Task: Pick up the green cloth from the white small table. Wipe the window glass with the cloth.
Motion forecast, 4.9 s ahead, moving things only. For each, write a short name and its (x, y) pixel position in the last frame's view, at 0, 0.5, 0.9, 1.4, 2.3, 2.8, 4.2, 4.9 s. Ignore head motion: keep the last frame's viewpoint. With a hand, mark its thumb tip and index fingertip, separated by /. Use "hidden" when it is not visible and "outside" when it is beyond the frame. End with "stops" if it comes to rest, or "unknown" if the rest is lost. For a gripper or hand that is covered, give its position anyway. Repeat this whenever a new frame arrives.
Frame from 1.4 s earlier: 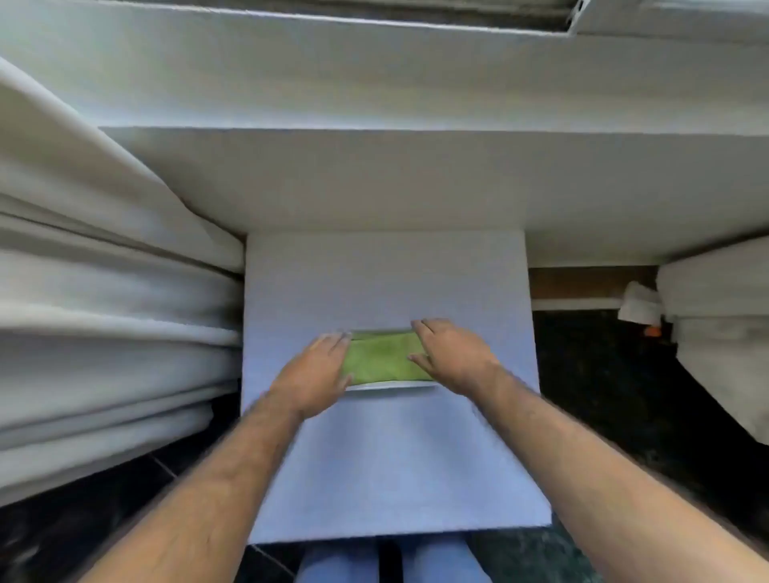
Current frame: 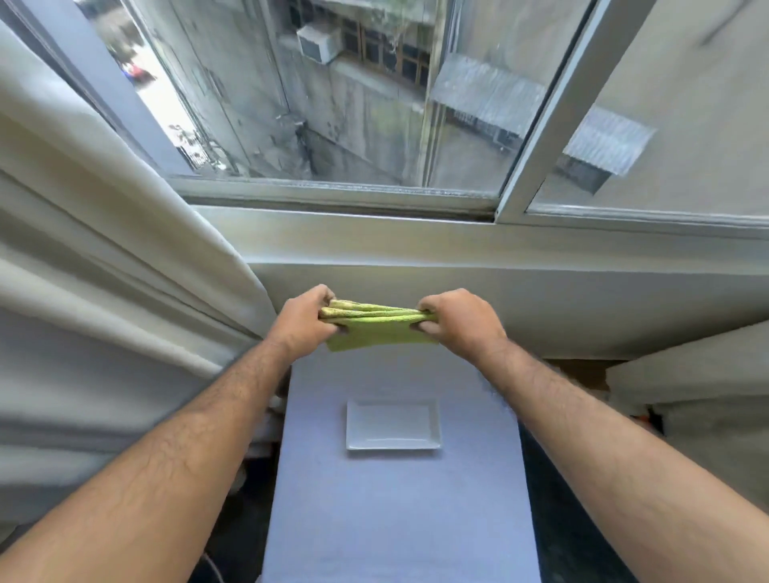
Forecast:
folded green cloth: (379, 325) outside hidden hidden hidden hidden hidden hidden
left hand: (342, 333)/(336, 315) outside unknown
right hand: (412, 321)/(422, 315) outside unknown

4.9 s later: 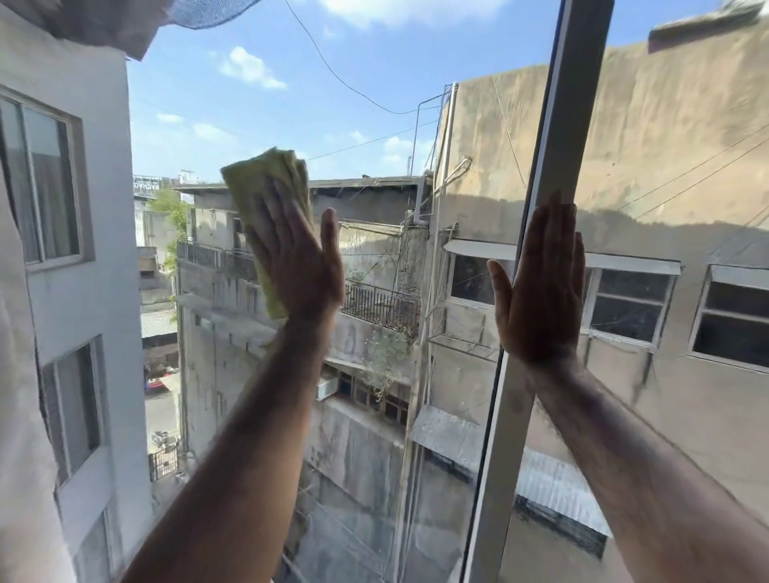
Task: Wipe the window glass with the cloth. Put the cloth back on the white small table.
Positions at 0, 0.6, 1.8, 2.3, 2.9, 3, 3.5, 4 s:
folded green cloth: (274, 228) (291, 226) (385, 245) (392, 274) (373, 251) (367, 266) (339, 501) outside
left hand: (328, 208)/(277, 185) (348, 213)/(295, 182) (416, 257)/(395, 214) (373, 219)/(387, 191) (335, 216)/(303, 208) (315, 240)/(300, 240) (277, 492)/(276, 496) outside
right hand: (500, 254)/(556, 209) (503, 253)/(557, 209) (506, 254)/(556, 210) (504, 254)/(556, 210) (412, 271)/(426, 267) (417, 271)/(431, 269) (390, 487)/(396, 498) outside

